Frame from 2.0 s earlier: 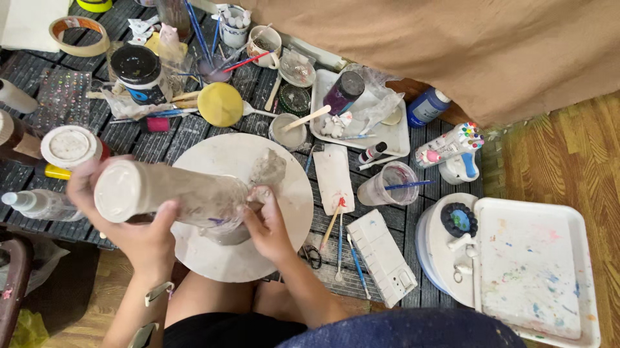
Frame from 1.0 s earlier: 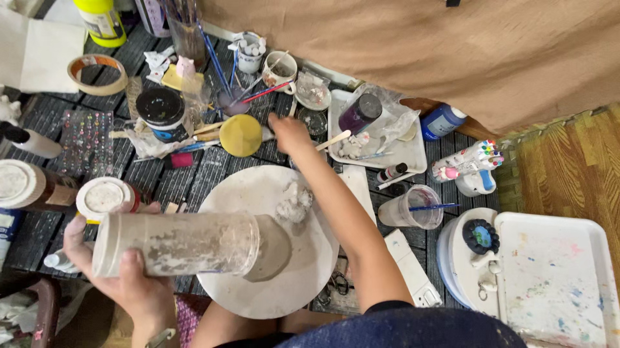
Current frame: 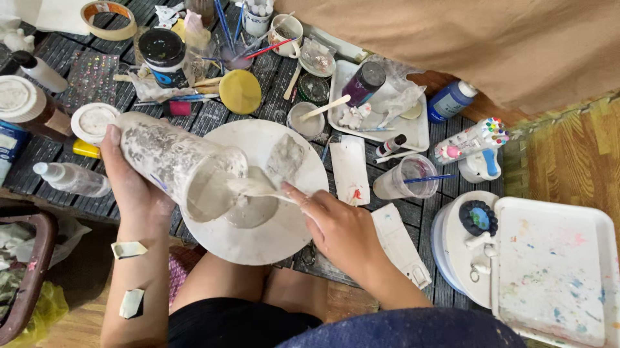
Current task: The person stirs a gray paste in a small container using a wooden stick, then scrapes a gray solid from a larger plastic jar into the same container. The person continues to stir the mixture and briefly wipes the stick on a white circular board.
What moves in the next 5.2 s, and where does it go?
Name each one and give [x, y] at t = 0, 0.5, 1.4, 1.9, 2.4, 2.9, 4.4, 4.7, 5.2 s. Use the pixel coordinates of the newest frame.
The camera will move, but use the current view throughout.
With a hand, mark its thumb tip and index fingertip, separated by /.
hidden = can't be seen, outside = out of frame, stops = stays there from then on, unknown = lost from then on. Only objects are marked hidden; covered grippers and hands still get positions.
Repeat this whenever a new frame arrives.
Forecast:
large clear plastic jar with gray residue: [179, 164] [189, 167] [195, 161] [216, 166] [222, 174] [201, 164] [214, 181] [200, 172] [165, 154]
white plastic spoon: [271, 193] [240, 169] hidden hidden hidden hidden hidden hidden [276, 195]
left hand: [106, 128]/[151, 117] [131, 129]/[167, 123] [135, 122]/[158, 111] [176, 144]/[148, 122] [184, 148]/[158, 124] [159, 134]/[133, 109] [180, 174]/[146, 121] [153, 162]/[122, 113] [91, 128]/[101, 108]
right hand: [307, 218]/[285, 185] [260, 192]/[252, 168] [271, 182]/[266, 173] [259, 190]/[267, 179] [242, 205]/[252, 184] [269, 198]/[270, 192] [251, 217]/[243, 200] [255, 211]/[252, 209] [290, 213]/[288, 203]

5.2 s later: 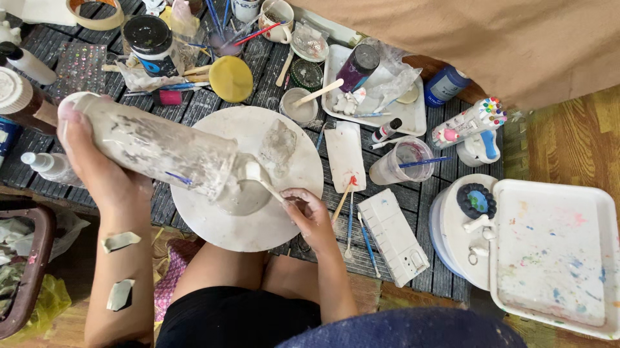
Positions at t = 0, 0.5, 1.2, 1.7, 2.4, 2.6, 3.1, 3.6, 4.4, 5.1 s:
large clear plastic jar with gray residue: [153, 147] [142, 154] [120, 192] [151, 198] [175, 197] [173, 199] [191, 189] [187, 176] [239, 169] [237, 154]
white plastic spoon: [269, 187] [287, 186] [291, 192] [294, 193] [297, 188] [301, 191] [296, 198] [290, 195] [315, 210] [315, 210]
left hand: [73, 121]/[84, 101] [51, 135]/[95, 122] [33, 197]/[74, 166] [73, 181]/[116, 158] [113, 169]/[143, 153] [109, 168]/[144, 152] [123, 162]/[167, 146] [165, 161]/[145, 139] [256, 167]/[220, 155] [260, 151]/[210, 95]
right hand: [285, 204]/[282, 194] [306, 210]/[307, 200] [318, 217]/[319, 210] [321, 219]/[321, 211] [321, 217]/[322, 210] [322, 217]/[324, 208] [321, 222]/[323, 217] [312, 214]/[314, 206] [230, 218]/[269, 155] [222, 183]/[276, 134]

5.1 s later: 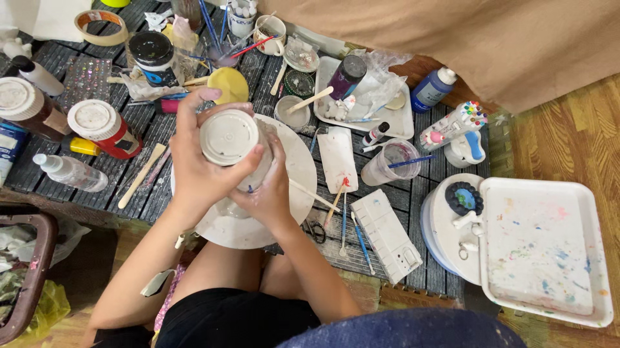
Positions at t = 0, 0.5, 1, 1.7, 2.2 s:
large clear plastic jar with gray residue: [237, 153] [292, 143] [374, 141] [275, 145] [274, 133]
left hand: [259, 149]/[214, 96] [211, 134]/[196, 97] [181, 184]/[170, 162] [140, 85]/[169, 44] [207, 78]/[242, 49]
right hand: [222, 183]/[275, 136] [267, 163]/[302, 127] [346, 158]/[376, 129] [254, 162]/[284, 120] [258, 152]/[292, 107]

